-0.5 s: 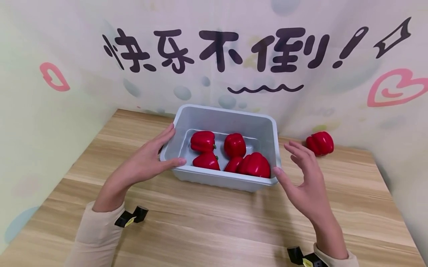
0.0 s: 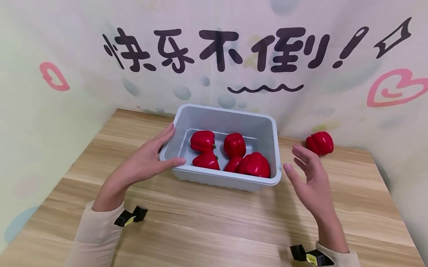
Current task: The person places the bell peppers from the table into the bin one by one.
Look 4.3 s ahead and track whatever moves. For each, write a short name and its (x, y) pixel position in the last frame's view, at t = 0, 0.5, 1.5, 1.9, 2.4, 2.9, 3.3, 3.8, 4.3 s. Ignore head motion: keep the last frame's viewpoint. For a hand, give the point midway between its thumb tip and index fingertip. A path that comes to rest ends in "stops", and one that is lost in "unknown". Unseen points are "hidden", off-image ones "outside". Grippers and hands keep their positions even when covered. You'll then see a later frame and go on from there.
right hand: (289, 157) (294, 158) (318, 163) (322, 157) (319, 149) (324, 144) (321, 138) (317, 136) (321, 138)

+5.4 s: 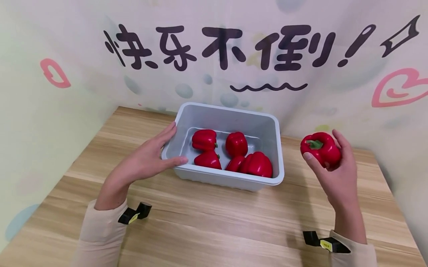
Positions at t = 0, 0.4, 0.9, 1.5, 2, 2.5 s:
red bell pepper: (321, 150) (313, 154) (303, 158) (295, 162) (290, 162) (286, 162)
right hand: (317, 144) (309, 148) (299, 153) (290, 161) (283, 162) (279, 161)

